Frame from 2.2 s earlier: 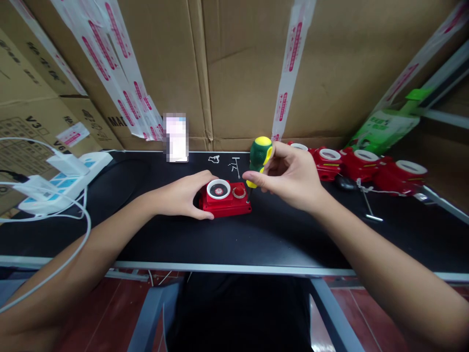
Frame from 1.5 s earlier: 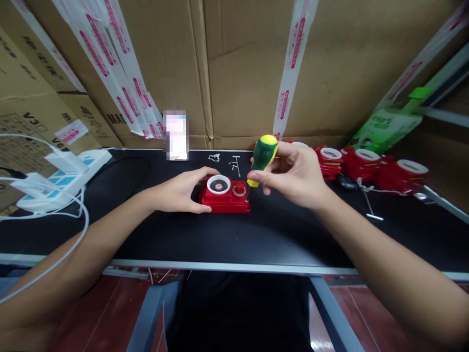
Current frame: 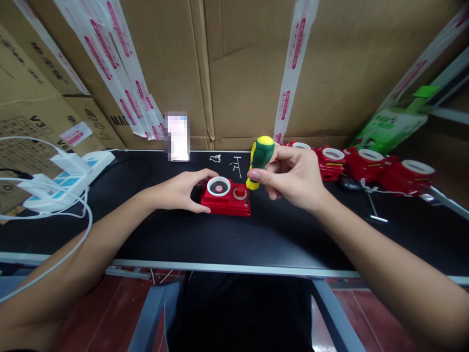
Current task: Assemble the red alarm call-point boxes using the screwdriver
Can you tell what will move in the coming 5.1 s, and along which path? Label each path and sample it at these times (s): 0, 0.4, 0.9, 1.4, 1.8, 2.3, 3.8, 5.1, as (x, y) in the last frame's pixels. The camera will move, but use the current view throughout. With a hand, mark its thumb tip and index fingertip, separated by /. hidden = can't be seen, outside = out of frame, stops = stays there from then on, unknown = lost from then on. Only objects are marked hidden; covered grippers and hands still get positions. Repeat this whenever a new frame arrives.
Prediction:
right hand: (245, 182)/(264, 177) (242, 180)/(254, 166) (241, 184)/(264, 171) (244, 187)/(251, 171) (237, 179)/(261, 174) (243, 185)/(264, 181) (241, 189)/(248, 175) (254, 177)/(238, 159)

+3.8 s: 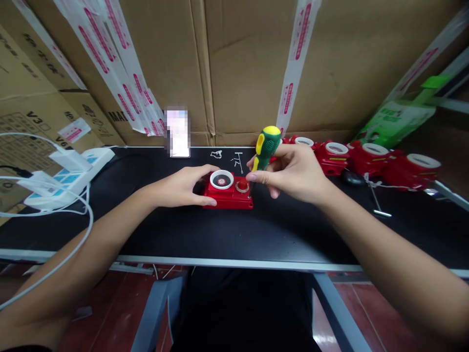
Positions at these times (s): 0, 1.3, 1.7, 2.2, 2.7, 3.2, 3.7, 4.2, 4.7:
green and yellow screwdriver: (263, 154) (261, 155) (275, 157) (265, 156) (265, 155) (265, 161) (264, 156) stops
right hand: (245, 184)/(251, 169) (259, 171)/(241, 154) (247, 185)/(250, 162) (254, 173)/(245, 155) (250, 179)/(252, 162) (249, 185)/(261, 165) (254, 178)/(249, 160) (249, 181)/(253, 151) (254, 178)/(250, 152)

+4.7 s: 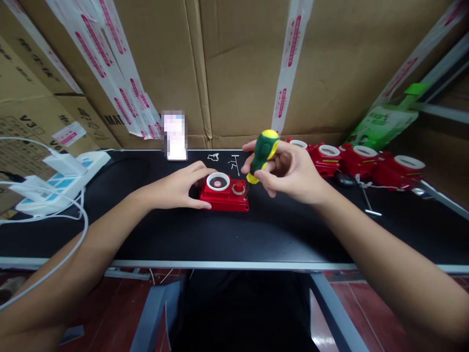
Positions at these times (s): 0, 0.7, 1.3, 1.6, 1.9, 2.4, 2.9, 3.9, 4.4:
green and yellow screwdriver: (261, 158) (260, 157) (264, 155) (259, 158) (260, 154) (256, 154) (265, 154) (257, 153) (274, 158)
right hand: (249, 180)/(245, 156) (247, 184)/(249, 160) (245, 179)/(247, 171) (244, 185)/(248, 165) (253, 172)/(245, 158) (246, 178)/(244, 158) (242, 183)/(247, 174) (248, 179)/(243, 164) (243, 171)/(248, 164)

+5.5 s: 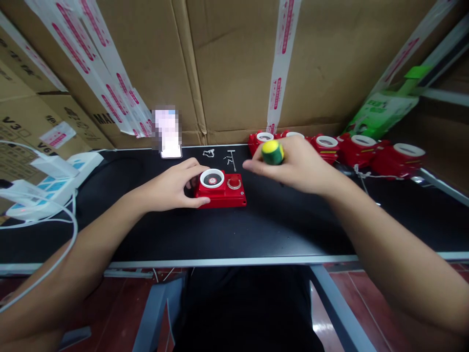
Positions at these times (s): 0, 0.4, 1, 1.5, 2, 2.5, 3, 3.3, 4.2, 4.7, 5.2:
green and yellow screwdriver: (273, 154) (253, 180) (265, 152) (229, 142) (319, 124) (260, 174) (256, 183) (255, 183) (259, 185) stops
red call-point cover: (221, 189) (220, 188) (223, 188) (220, 187) (220, 169) (244, 244) (239, 232) (235, 230) stops
white plastic ring: (212, 178) (212, 178) (212, 178) (212, 178) (206, 161) (238, 235) (230, 226) (227, 223) stops
clear round disc: hidden hidden hidden hidden hidden (211, 180) (211, 180) (211, 180) (211, 180) (211, 183) (198, 158)
left hand: (209, 202)/(215, 177) (210, 202)/(212, 178) (209, 202)/(212, 180) (208, 200)/(208, 180) (205, 191)/(204, 163) (223, 265)/(233, 222) (227, 257)/(230, 218) (228, 240)/(226, 207) (211, 188)/(216, 174) (212, 192)/(215, 175) (205, 165)/(201, 159)
right hand: (244, 163)/(258, 168) (244, 192)/(259, 191) (240, 170)/(244, 171) (228, 151)/(237, 147) (289, 123)/(292, 138) (247, 180)/(258, 175) (253, 189)/(257, 178) (252, 190)/(256, 180) (253, 192)/(257, 183) stops

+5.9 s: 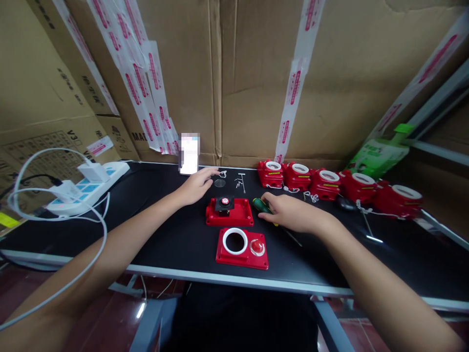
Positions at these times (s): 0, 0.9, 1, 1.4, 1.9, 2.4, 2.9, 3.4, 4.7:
red call-point cover: (242, 247) (242, 247) (242, 247) (242, 247) (242, 247) (242, 247) (242, 247) (242, 247) (240, 224)
white plastic ring: (235, 241) (235, 241) (235, 241) (235, 241) (235, 241) (235, 241) (235, 241) (235, 241) (238, 220)
black plate with red button: (225, 202) (226, 197) (225, 194) (208, 172) (203, 184) (203, 184) (203, 182) hidden (206, 179)
left hand: (214, 181)/(221, 177) (226, 200)/(227, 196) (223, 194)/(222, 191) (206, 170)/(204, 171) (207, 191)/(204, 187) (202, 189)/(207, 184) (202, 188)/(207, 186) (215, 214)/(219, 206) (229, 237)/(234, 214)
right hand: (260, 215)/(263, 207) (261, 215)/(263, 207) (260, 215)/(263, 207) (260, 215)/(263, 207) (260, 215)/(263, 207) (260, 215)/(263, 208) (261, 215)/(263, 208) (261, 212)/(261, 202) (244, 236)/(245, 220)

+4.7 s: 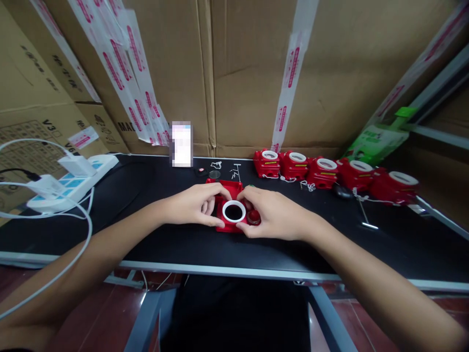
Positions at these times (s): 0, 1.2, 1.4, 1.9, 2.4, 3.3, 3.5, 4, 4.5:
red call-point cover: (236, 215) (220, 197) (220, 197) (222, 202) (227, 218) (225, 224) (219, 194) stops
white plastic ring: (234, 211) (236, 197) (236, 198) (235, 204) (234, 215) (232, 213) (236, 195) (237, 191) (237, 197)
left hand: (224, 228)/(229, 205) (227, 214)/(230, 187) (229, 218)/(227, 183) (227, 225)/(227, 188) (218, 235)/(230, 191) (218, 232)/(229, 190) (228, 216)/(225, 175) (230, 212)/(226, 172) (228, 219)/(227, 176)
right hand: (240, 227)/(241, 210) (230, 213)/(238, 190) (230, 214)/(237, 190) (233, 221)/(235, 196) (234, 238)/(232, 207) (237, 232)/(221, 207) (233, 209)/(237, 185) (227, 207)/(241, 187) (234, 210)/(238, 189)

